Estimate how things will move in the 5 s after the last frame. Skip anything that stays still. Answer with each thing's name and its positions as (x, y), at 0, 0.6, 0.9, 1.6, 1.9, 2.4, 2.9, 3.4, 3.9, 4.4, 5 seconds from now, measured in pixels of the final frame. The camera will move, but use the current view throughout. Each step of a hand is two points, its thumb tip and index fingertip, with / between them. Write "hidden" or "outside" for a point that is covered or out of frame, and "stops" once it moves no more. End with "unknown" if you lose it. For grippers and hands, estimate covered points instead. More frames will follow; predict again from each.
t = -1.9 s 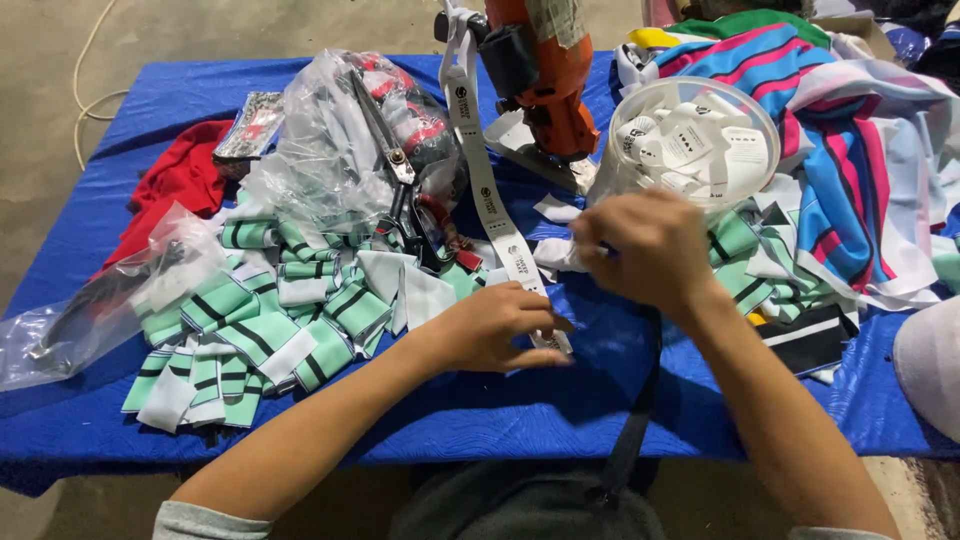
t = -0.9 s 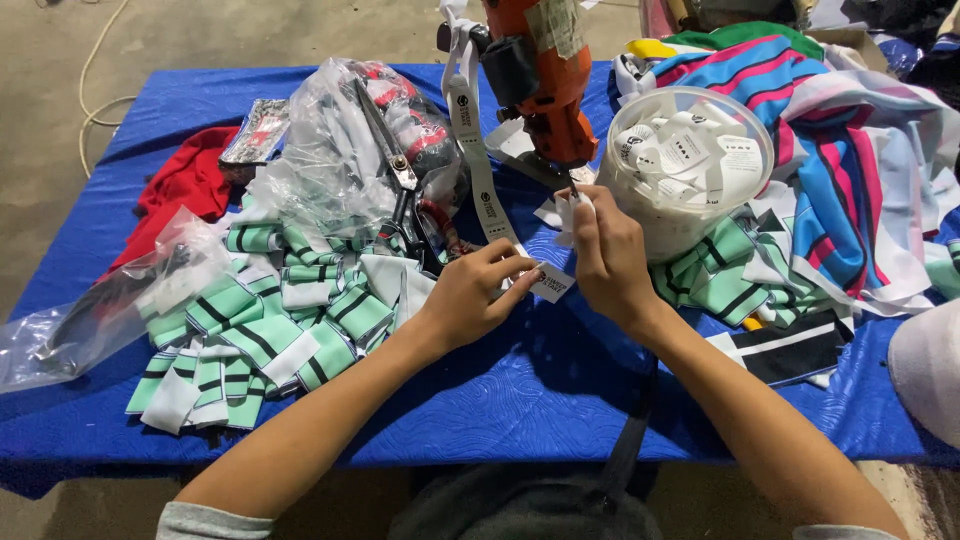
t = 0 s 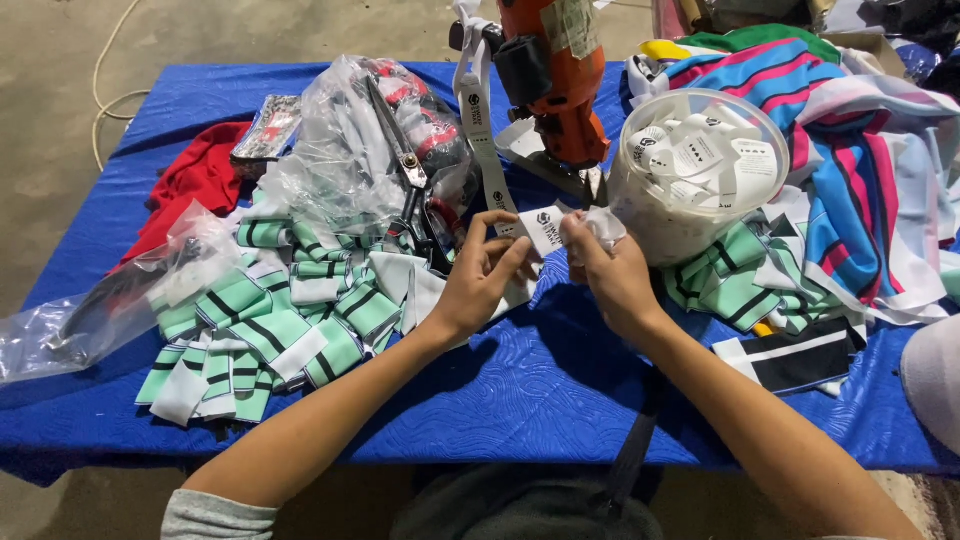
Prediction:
black thread snips with white cloth wrap: (598, 222) (571, 244) (565, 250) (567, 254) (569, 255) (570, 261) (563, 281) (573, 256) (574, 274) stops
left hand: (525, 243)/(518, 220) (508, 228)/(500, 211) (517, 237)/(518, 225) (523, 239)/(521, 225) (522, 237)/(518, 220) (517, 236)/(512, 203) (515, 235)/(505, 192) (518, 247)/(519, 208) (528, 263)/(537, 223) (535, 280)/(547, 240) (536, 281)/(549, 240)
right hand: (568, 214)/(567, 237) (530, 249)/(540, 244) (528, 255)/(534, 255) (534, 265)/(542, 267) (538, 267)/(543, 271) (536, 272)/(543, 277) (530, 300)/(541, 304) (577, 233)/(554, 254) (558, 249)/(549, 269) (553, 268)/(554, 293) (549, 269)/(566, 301)

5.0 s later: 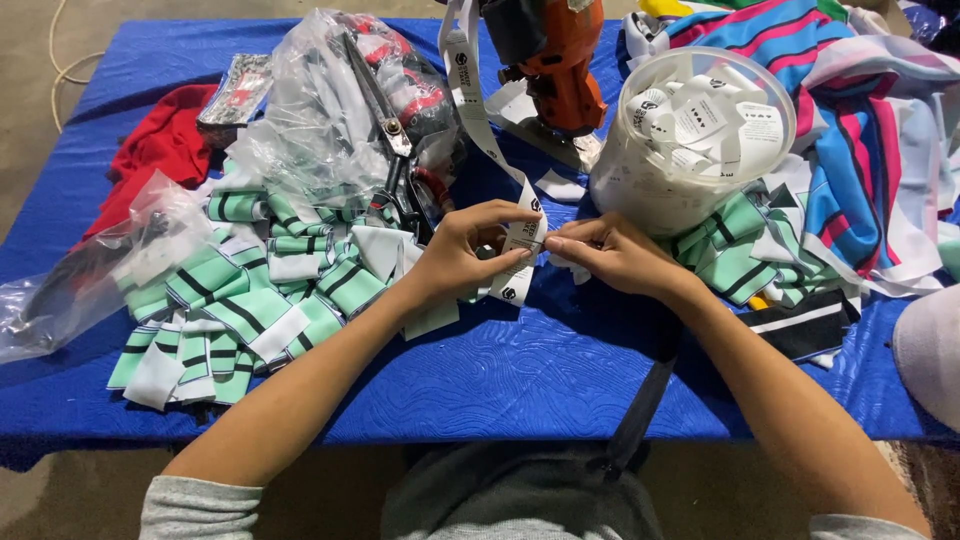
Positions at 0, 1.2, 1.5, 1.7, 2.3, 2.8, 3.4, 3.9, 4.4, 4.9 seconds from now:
right hand: (540, 243)/(557, 275) (542, 241)/(564, 277) (543, 237)/(552, 272) (541, 238)/(552, 271) (540, 240)/(540, 265) (543, 241)/(552, 269) (542, 242)/(547, 268) (542, 242)/(541, 264) (540, 243)/(532, 258) (536, 243)/(545, 271)

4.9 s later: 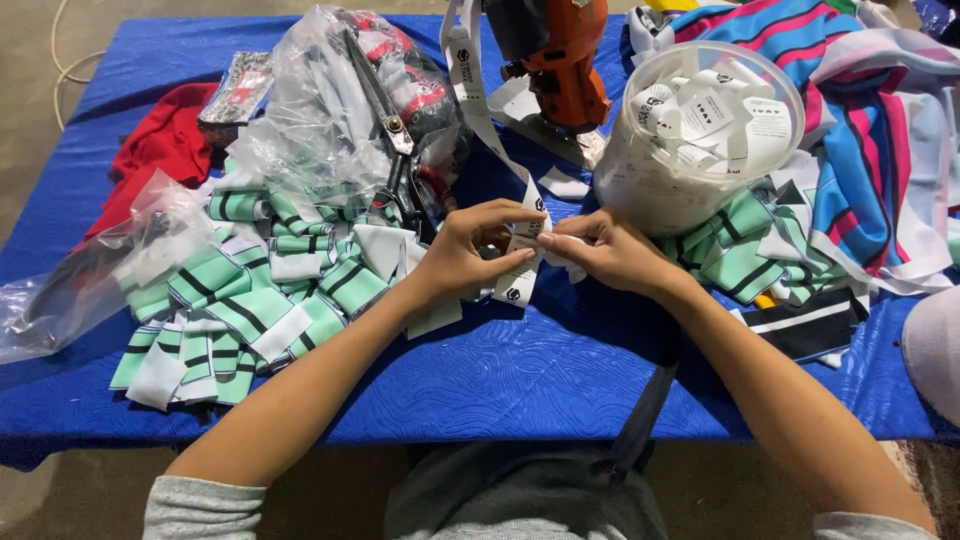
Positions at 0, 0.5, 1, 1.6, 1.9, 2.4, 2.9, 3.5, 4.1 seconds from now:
single white printed label: hidden hidden hidden hidden (518, 273) (518, 275) (516, 275) (517, 276) (510, 245)
left hand: (534, 254)/(546, 210) (533, 253)/(547, 211) (535, 254)/(547, 210) (535, 253)/(547, 207) (532, 254)/(545, 205) (534, 257)/(547, 204) (533, 257)/(547, 205) (532, 259)/(546, 205) (520, 219)/(512, 163)
right hand: (540, 242)/(549, 270) (540, 240)/(553, 270) (535, 242)/(543, 270) (548, 239)/(538, 254) (544, 241)/(534, 256) (535, 240)/(563, 271) (534, 243)/(563, 274) (536, 243)/(561, 273) (542, 229)/(539, 201)

